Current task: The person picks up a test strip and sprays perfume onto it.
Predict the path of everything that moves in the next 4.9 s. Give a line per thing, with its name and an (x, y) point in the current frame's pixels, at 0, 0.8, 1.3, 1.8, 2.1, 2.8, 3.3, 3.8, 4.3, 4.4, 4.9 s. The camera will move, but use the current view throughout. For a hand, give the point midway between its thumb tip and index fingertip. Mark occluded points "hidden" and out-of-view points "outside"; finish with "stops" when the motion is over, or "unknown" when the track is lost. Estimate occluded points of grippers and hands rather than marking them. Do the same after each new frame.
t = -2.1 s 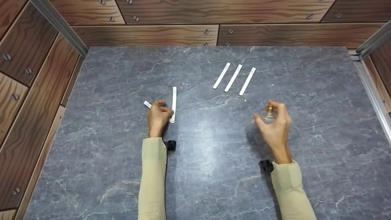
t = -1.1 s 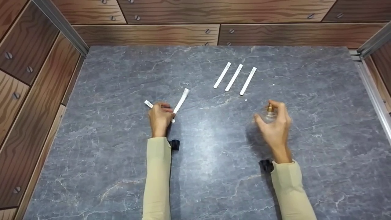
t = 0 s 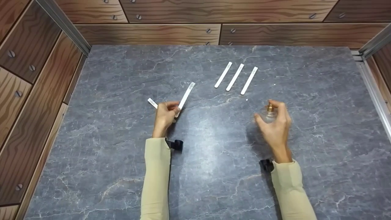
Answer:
white paper test strip: (185, 99) (191, 99) (204, 104) (215, 108) (220, 111) (227, 114) (231, 116) stops
glass perfume bottle with gold nozzle: (269, 114) (269, 115) (268, 114) (266, 114) (265, 114) (259, 116) stops
left hand: (186, 110) (197, 112) (208, 116) (218, 120) (223, 122) (229, 126) (233, 127) stops
right hand: (266, 111) (266, 111) (265, 111) (263, 112) (262, 112) (256, 116) stops

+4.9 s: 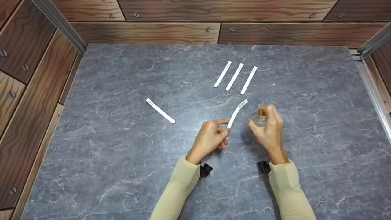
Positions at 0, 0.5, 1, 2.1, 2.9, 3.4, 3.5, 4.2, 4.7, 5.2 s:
white paper test strip: (233, 116) (233, 116) (234, 117) (234, 116) (235, 116) (232, 116) (230, 114) (215, 98) (204, 85) (208, 81)
left hand: (236, 128) (235, 128) (236, 128) (236, 129) (236, 128) (234, 127) (233, 126) (218, 109) (210, 99) (211, 93)

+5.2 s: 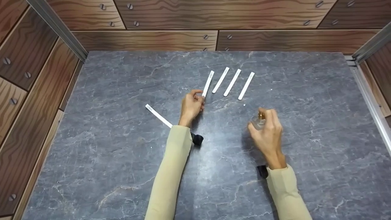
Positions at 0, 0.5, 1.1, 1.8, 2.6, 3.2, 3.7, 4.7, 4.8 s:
white paper test strip: (206, 87) (209, 84) (211, 80) stops
left hand: (209, 98) (211, 94) (208, 90) (200, 101) (184, 111) (173, 117) (166, 120) stops

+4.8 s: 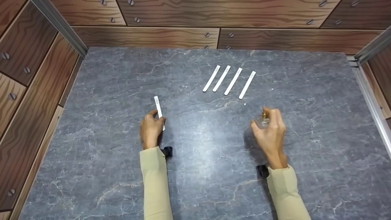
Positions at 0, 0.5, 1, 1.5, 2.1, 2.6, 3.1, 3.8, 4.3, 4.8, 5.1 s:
white paper test strip: (159, 113) (160, 113) (160, 113) (164, 113) (166, 111) (189, 109) (206, 109) (218, 113) (226, 116) (228, 118) (229, 118)
left hand: (168, 117) (161, 120) (165, 122) (166, 123) (171, 121) (193, 119) (211, 120) (222, 123) (229, 126) stops

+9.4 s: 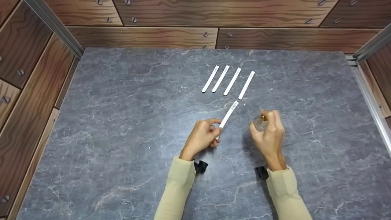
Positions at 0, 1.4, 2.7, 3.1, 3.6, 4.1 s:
white paper test strip: (225, 119) (225, 119) (202, 90) (196, 81) stops
glass perfume bottle with gold nozzle: (260, 123) (261, 122) (264, 121) (263, 121) (266, 121) (268, 121)
left hand: (228, 128) (228, 129) (203, 101) (198, 92) (199, 90) (198, 88)

